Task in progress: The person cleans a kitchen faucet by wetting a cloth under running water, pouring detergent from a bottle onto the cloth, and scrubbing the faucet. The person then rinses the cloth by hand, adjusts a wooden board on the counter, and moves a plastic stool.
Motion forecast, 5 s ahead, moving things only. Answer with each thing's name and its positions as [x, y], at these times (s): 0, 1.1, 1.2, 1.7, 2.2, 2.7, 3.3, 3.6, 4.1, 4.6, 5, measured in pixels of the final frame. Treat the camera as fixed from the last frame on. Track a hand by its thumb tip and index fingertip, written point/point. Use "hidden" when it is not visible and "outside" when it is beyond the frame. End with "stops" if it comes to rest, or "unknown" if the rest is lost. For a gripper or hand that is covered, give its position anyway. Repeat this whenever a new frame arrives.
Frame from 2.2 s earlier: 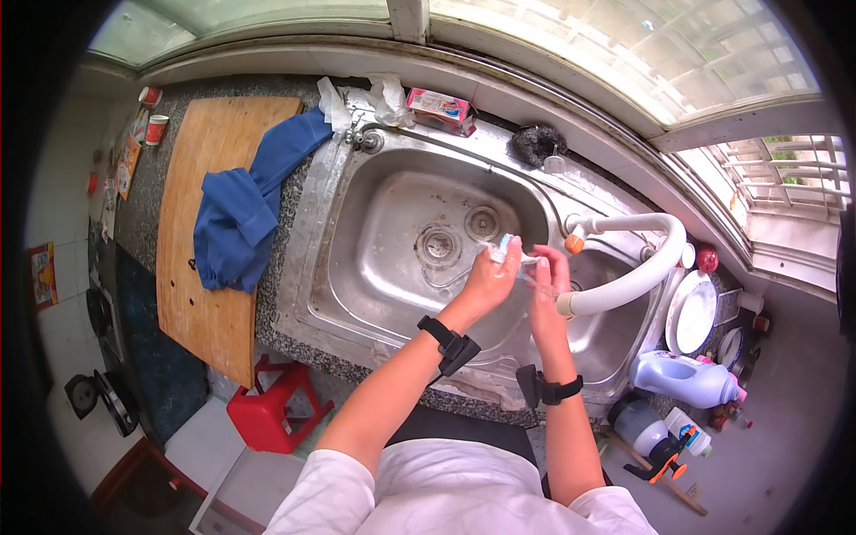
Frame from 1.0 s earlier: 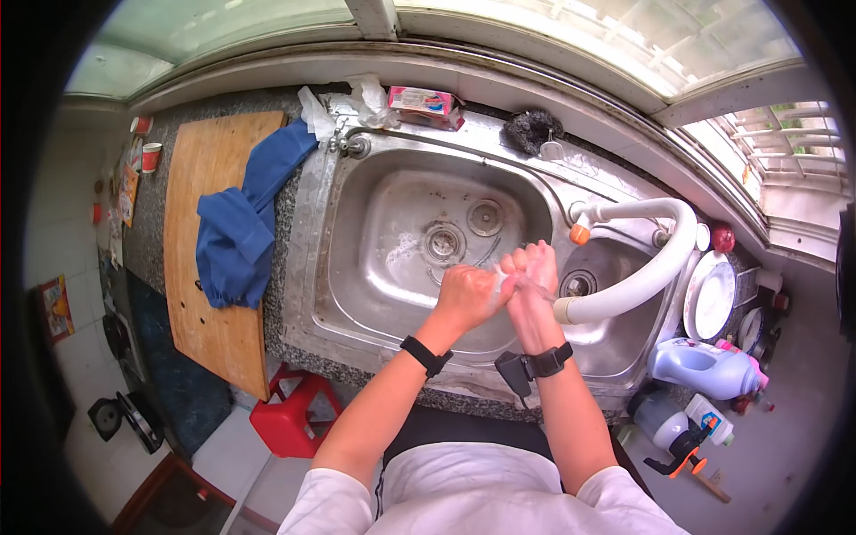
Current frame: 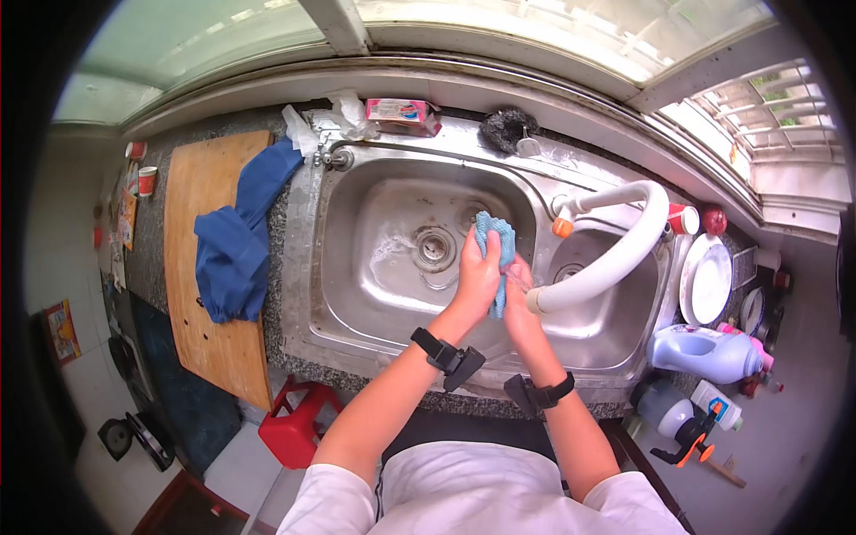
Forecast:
light blue cleaning cloth: [496, 246] [483, 239] [486, 242] [488, 245] [522, 246] [502, 263] [526, 281] [493, 274] [496, 246] [524, 264] [528, 268]
left hand: [496, 228]/[499, 226] [501, 269]/[501, 249] [493, 270]/[491, 255] [467, 241]/[476, 241] [518, 235]/[525, 236] [518, 263]/[524, 258] [527, 260]/[534, 249] [507, 230]/[515, 239] [510, 231]/[525, 236] [547, 230]/[528, 242] [542, 251]/[545, 236]
right hand: [514, 262]/[514, 249] [511, 263]/[510, 248] [499, 259]/[503, 243] [539, 243]/[533, 232] [534, 267]/[529, 257] [524, 269]/[543, 223] [546, 303]/[571, 280] [518, 264]/[529, 254] [514, 264]/[532, 241] [560, 288]/[561, 280] [553, 276]/[558, 253]

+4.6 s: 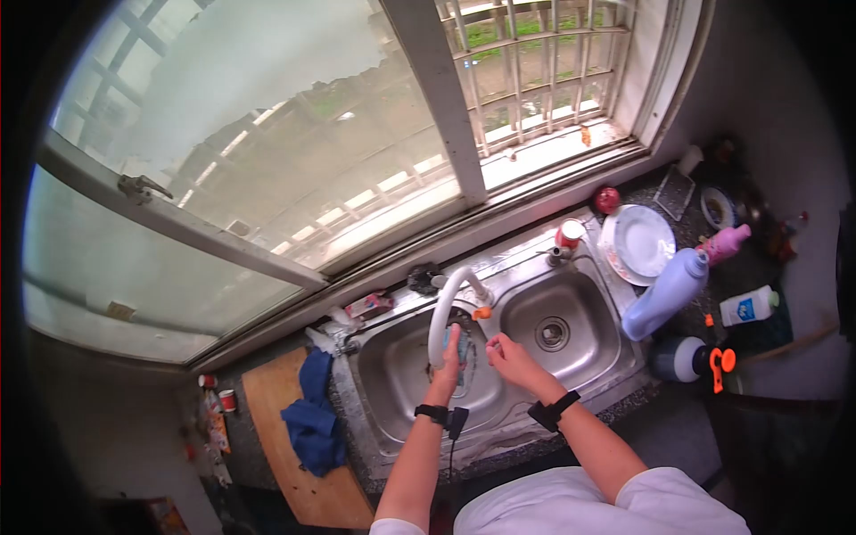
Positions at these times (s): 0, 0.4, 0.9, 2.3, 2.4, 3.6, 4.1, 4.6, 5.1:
light blue cleaning cloth: [459, 348] [464, 349] [468, 347] [463, 330] [459, 331] hidden [440, 350] [445, 350] [447, 357]
left hand: [453, 324]/[459, 335] [468, 335]/[466, 326] [453, 317]/[465, 337] [473, 329]/[468, 332] [470, 320]/[470, 331] [443, 336]/[451, 351] [450, 336]/[451, 343] [452, 336]/[452, 336] [442, 328]/[455, 339]
right hand: [489, 347]/[492, 342] [477, 344]/[477, 330] [501, 331]/[502, 331] [510, 341]/[508, 343] [511, 339]/[508, 342] [510, 345]/[504, 351] [476, 332]/[466, 322] [468, 332]/[455, 315] [466, 313]/[459, 312]

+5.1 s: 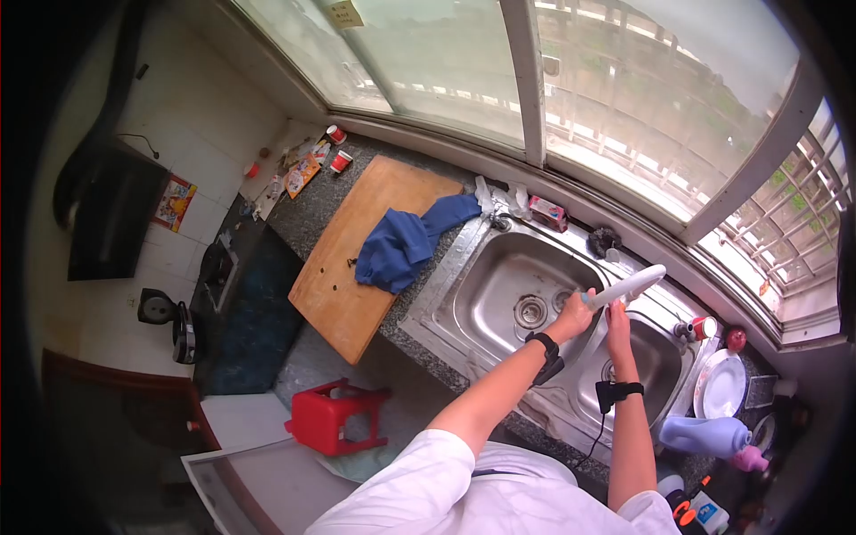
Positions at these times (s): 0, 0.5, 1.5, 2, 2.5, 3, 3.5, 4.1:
light blue cleaning cloth: [580, 310] [576, 315] [552, 309] [550, 313] [550, 354] [518, 347] [430, 299] hidden
wooden cutting board: [366, 254] [366, 254] [366, 254] [366, 254] [366, 254] [366, 254] [362, 252] [330, 221]
left hand: [600, 289]/[593, 304] [586, 288]/[594, 299] [563, 293]/[564, 313] [553, 288]/[559, 308] [437, 311]/[441, 317] [329, 337]/[333, 342] [318, 321]/[323, 322] [270, 246]/[269, 247]
right hand: [617, 298]/[607, 291] [598, 303]/[589, 301] [604, 351]/[604, 333] [565, 331]/[577, 316] [550, 349]/[562, 349] [522, 347]/[527, 330] [428, 286]/[438, 274] [364, 261]/[389, 236]

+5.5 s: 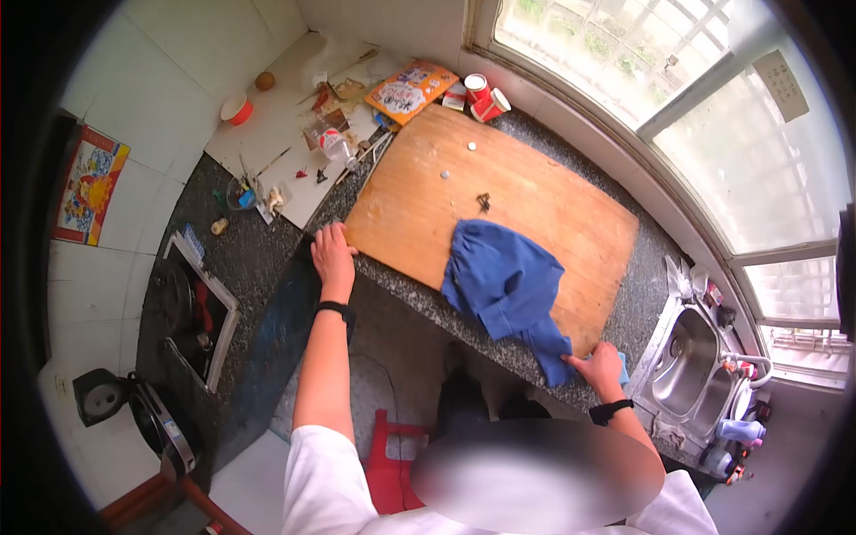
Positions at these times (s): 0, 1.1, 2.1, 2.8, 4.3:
light blue cleaning cloth: [621, 368] [499, 230] [428, 473] [491, 407] [646, 484]
dark blue garment: [507, 285] [459, 176] hidden hidden [760, 414]
red plastic stool: [397, 468] [397, 468] [403, 479] [437, 404] [630, 505]
left hand: [353, 248]/[345, 229] [454, 532]/[448, 533] [388, 514]/[392, 503] [401, 441]/[406, 431] [646, 492]/[650, 479]
right hand: [567, 357]/[597, 352] [499, 186]/[510, 159] [401, 462]/[410, 456] [474, 385]/[471, 384] [732, 439]/[735, 436]

